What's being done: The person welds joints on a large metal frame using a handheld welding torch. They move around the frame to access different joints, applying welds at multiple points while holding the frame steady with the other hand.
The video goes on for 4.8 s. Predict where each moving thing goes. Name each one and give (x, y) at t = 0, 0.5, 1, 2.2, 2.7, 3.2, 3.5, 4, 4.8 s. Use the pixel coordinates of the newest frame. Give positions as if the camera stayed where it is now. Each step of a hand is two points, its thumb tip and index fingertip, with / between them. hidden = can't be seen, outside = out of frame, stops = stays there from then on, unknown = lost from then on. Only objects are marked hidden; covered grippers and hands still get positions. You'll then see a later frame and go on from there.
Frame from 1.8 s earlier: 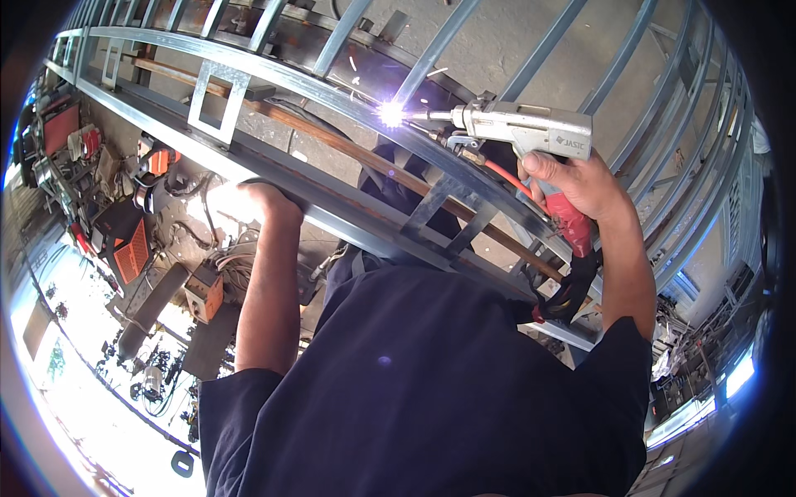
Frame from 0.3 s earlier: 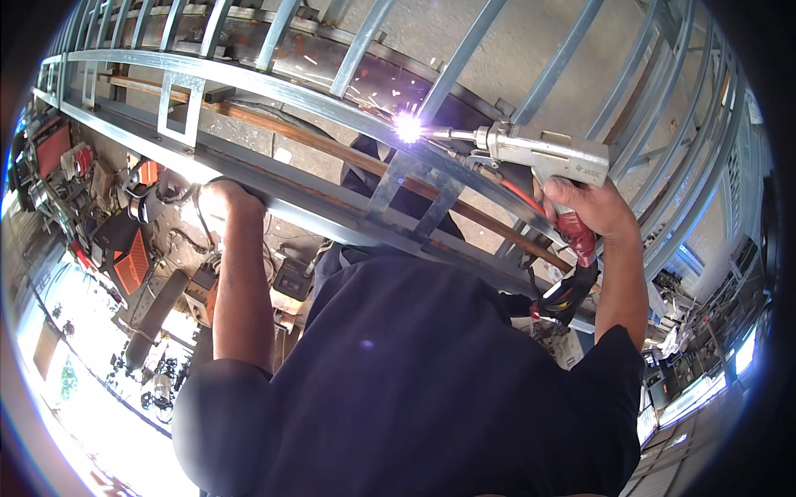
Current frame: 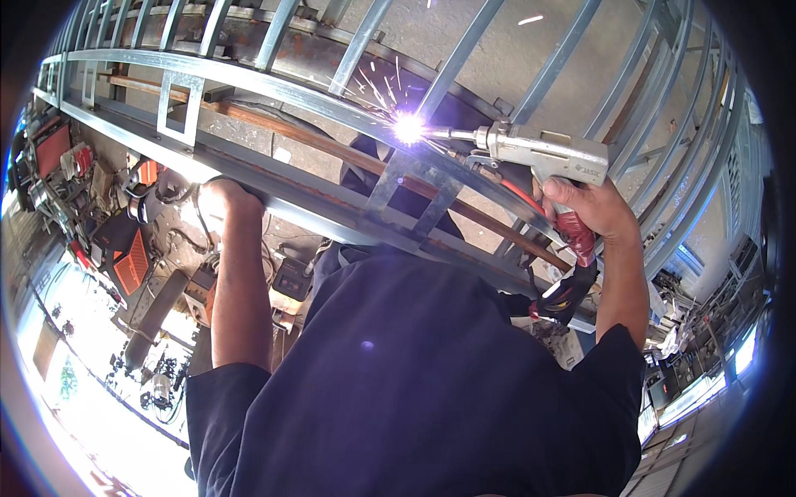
silver welding torch with red-taped grip: (553, 154) (557, 159) (560, 162) hidden hidden hidden (638, 386) (493, 296) (443, 248)
black-sleeved torch cable: (560, 298) (562, 298) (560, 304) (447, 371) (468, 365) (505, 379) (510, 356) (453, 356) (346, 258)
orange and black wire feeder with spool: (147, 178) (147, 178) (147, 178) (147, 178) (147, 178) (188, 249) (187, 240) (176, 214) (176, 214)
left hand: (211, 168)/(229, 147) (207, 172)/(229, 147) (206, 170)/(227, 144) (406, 315)/(414, 283) (380, 294)/(369, 291) (449, 306)/(444, 295) (432, 282)/(429, 271) (328, 219)/(318, 207) (257, 163)/(263, 154)
right hand: (543, 188)/(534, 162) (546, 191)/(538, 167) (551, 193)/(543, 170) outside/(632, 489) (696, 435)/(712, 415) (693, 442)/(705, 417) (618, 399)/(633, 375) (494, 307)/(494, 278) (450, 265)/(451, 230)

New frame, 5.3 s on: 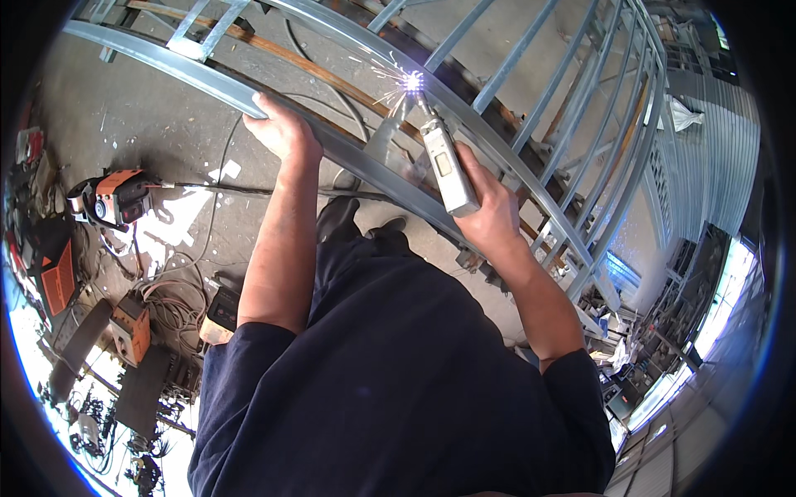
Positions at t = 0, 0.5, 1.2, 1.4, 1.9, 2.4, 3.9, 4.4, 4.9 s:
silver welding torch with red-taped grip: (449, 170) (452, 170) (486, 209) (483, 202) (482, 201) (485, 203) (472, 164) (472, 165) (475, 170)
black-sleeved torch cable: (348, 194) (351, 195) (361, 198) (366, 199) (371, 202) (371, 201) (518, 263) stops
left hand: (259, 94)/(259, 99) (259, 94)/(261, 99) (257, 90)/(253, 102) (255, 89)/(252, 104) (254, 87)/(251, 103) (253, 88)/(248, 105) (248, 93)/(240, 114) stops
right hand: (441, 192)/(459, 140) (453, 190)/(461, 140) (485, 230)/(500, 184) (480, 224)/(495, 178) (480, 220)/(495, 177) (481, 226)/(498, 178) (465, 194)/(457, 181) (466, 196)/(456, 182) (469, 200)/(459, 186)

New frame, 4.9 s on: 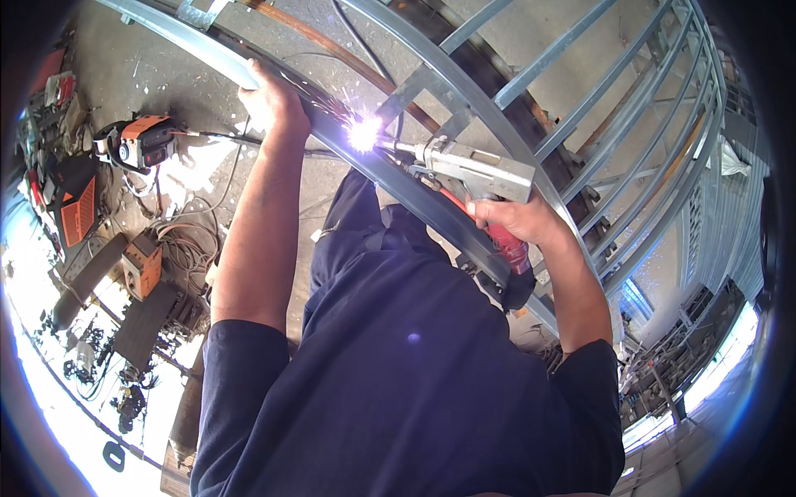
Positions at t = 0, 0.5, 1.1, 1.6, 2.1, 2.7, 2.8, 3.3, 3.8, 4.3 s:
silver welding torch with red-taped grip: (485, 173) (525, 202) (518, 204) (518, 205) (521, 210) (601, 279) (644, 309) (709, 259) (622, 195) (616, 191)
black-sleeved torch cable: (512, 292) (516, 304) (515, 303) (514, 306) (514, 309) (539, 336) (548, 342) (568, 338) (578, 310) (595, 299)
left hand: (255, 61)/(255, 77) (251, 60)/(252, 76) (249, 56)/(250, 77) (251, 52)/(255, 69) (250, 52)/(257, 67) (247, 46)/(249, 70) (243, 46)/(245, 68) (240, 44)/(248, 63) (225, 62)/(240, 76) (216, 68)/(227, 80)
right hand: (471, 206)/(465, 187) (514, 236)/(509, 219) (505, 238)/(503, 222) (507, 240)/(502, 218) (509, 243)/(502, 220) (578, 321)/(583, 294) (612, 349)/(626, 324) (688, 297)/(689, 275) (611, 226)/(608, 214) (607, 221)/(601, 208)

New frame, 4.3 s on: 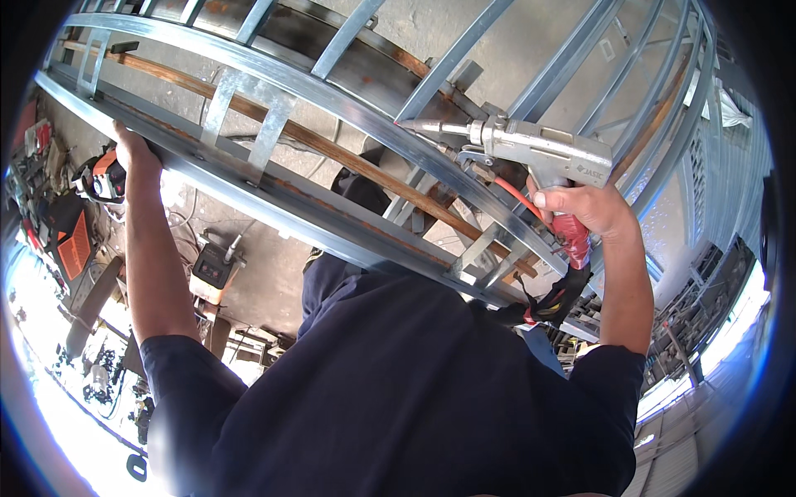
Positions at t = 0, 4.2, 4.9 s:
silver welding torch with red-taped grip: (551, 150) hidden (598, 200)
black-sleeved torch cable: (522, 313) (549, 357) (563, 348)
orange and black wire feeder with spool: (102, 175) (211, 298) (197, 237)
left hand: (116, 120)/(136, 120) (457, 303)/(452, 293) (430, 290)/(418, 263)
right hand: (540, 198)/(531, 179) (719, 375)/(714, 335) (609, 218)/(579, 198)

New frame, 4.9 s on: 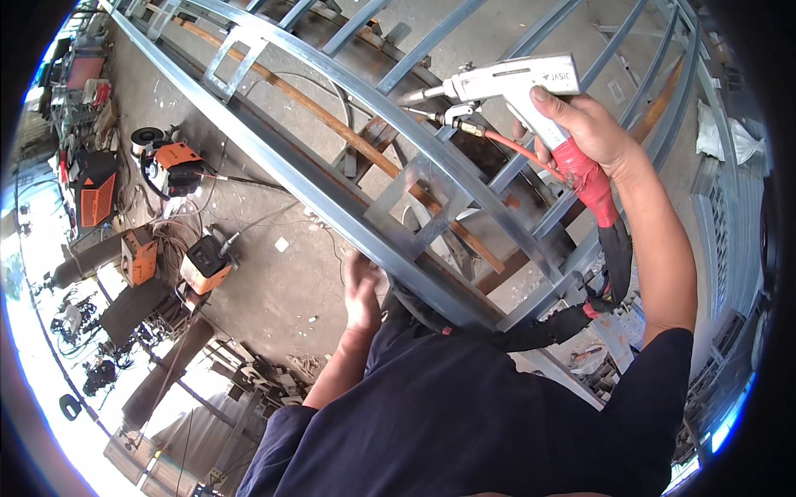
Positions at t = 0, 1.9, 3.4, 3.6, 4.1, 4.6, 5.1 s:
silver welding torch with red-taped grip: (520, 84) (496, 63) (501, 66) (502, 67) (513, 61) (498, 60) (495, 62)
black-sleeved torch cable: (529, 335) (544, 291) (540, 293) (541, 293) (542, 287) (538, 285) (536, 283)
left hand: (374, 272)/(370, 245) (371, 237)/(346, 232) stops
right hand: (530, 86)/(510, 104) (501, 69)/(491, 91) (511, 72)/(495, 94) (513, 75)/(497, 94) (527, 72)/(509, 88) (512, 70)/(495, 89) (506, 74)/(489, 85)

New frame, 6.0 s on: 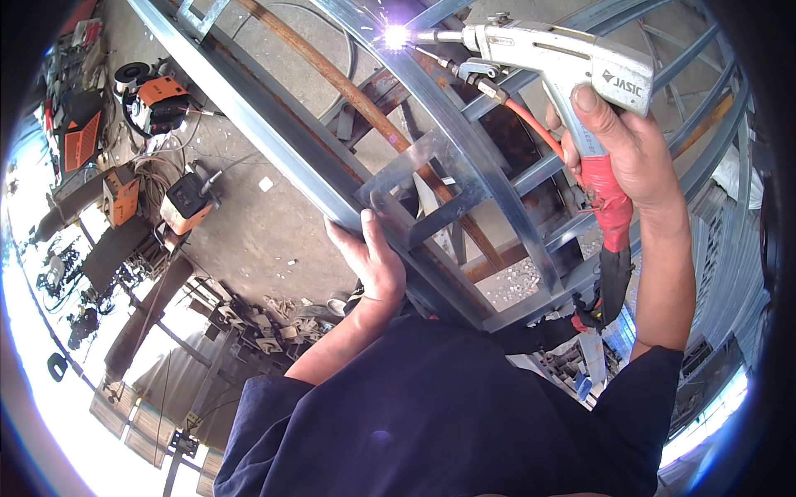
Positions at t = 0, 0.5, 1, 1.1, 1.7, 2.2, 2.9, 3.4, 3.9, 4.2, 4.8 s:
silver welding torch with red-taped grip: (567, 62) (570, 63) (569, 62) (566, 61) (569, 63) (562, 62) (620, 156) (616, 165) (616, 166) (618, 171) (620, 180)
black-sleeved torch cable: (537, 337) (538, 339) (534, 338) (535, 337) (533, 337) (531, 338) (542, 353) (551, 355) stops
right hand: (579, 90)/(548, 78) (579, 92)/(548, 80) (577, 95)/(549, 84) (578, 94)/(550, 86) (580, 96)/(554, 90) (571, 99)/(549, 92) (636, 185)/(607, 165) (626, 199)/(598, 174) (626, 201)/(595, 173) unknown

